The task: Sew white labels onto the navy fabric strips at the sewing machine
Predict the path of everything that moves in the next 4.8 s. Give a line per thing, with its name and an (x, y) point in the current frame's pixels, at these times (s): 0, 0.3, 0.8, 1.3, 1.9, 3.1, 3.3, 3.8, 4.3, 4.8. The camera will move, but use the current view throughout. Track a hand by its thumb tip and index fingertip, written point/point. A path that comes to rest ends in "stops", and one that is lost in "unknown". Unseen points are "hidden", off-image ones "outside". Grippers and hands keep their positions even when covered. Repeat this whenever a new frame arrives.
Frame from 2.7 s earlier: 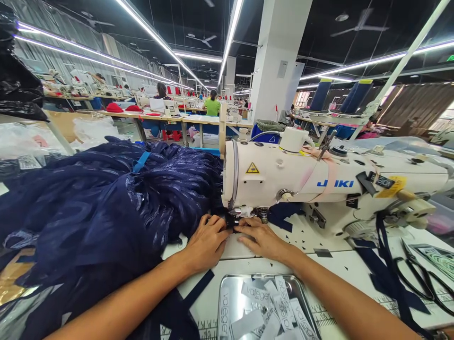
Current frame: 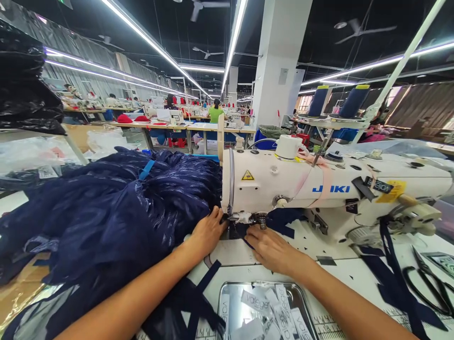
navy fabric strip: (237, 230) (237, 230) (238, 230) (237, 230) hidden (250, 229) stops
navy fabric piece with straps: (183, 298) (183, 298) (183, 298) (183, 298) (183, 298) (171, 274) (180, 242) (189, 257) (239, 256) (225, 248)
left hand: (217, 226)/(227, 221) (217, 226)/(226, 222) (219, 225)/(227, 222) (220, 223)/(226, 220) (145, 227)/(167, 214) (150, 257)/(152, 274) (162, 225)/(167, 228) (181, 251)/(177, 254) (230, 251)/(238, 258) (235, 242)/(222, 251)
right hand: (254, 246)/(250, 246) (251, 242)/(249, 248) (247, 242)/(244, 247) (249, 238)/(246, 242) (252, 237)/(254, 240) (183, 220)/(186, 207) (191, 207)/(189, 203) (208, 264)/(200, 254) (259, 287)/(255, 286) (239, 308)/(240, 310)

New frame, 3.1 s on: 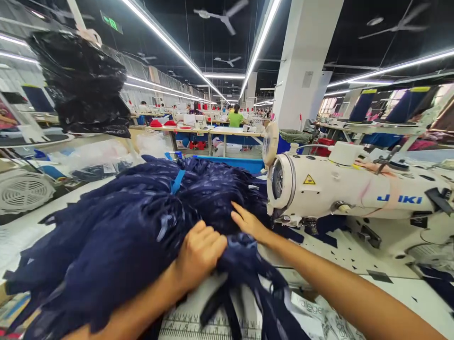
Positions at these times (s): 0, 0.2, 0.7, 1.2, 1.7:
navy fabric piece with straps: (240, 260) (232, 235) (242, 248) (288, 254) (272, 245)
left hand: (220, 242)/(217, 258) (214, 218)/(217, 221) (236, 242)/(231, 245) (284, 248)/(291, 256) (282, 241)/(269, 248)
right hand: (230, 215)/(229, 204) (234, 204)/(230, 200) (259, 258)/(249, 248) (315, 287)/(310, 285) (291, 305)/(292, 307)

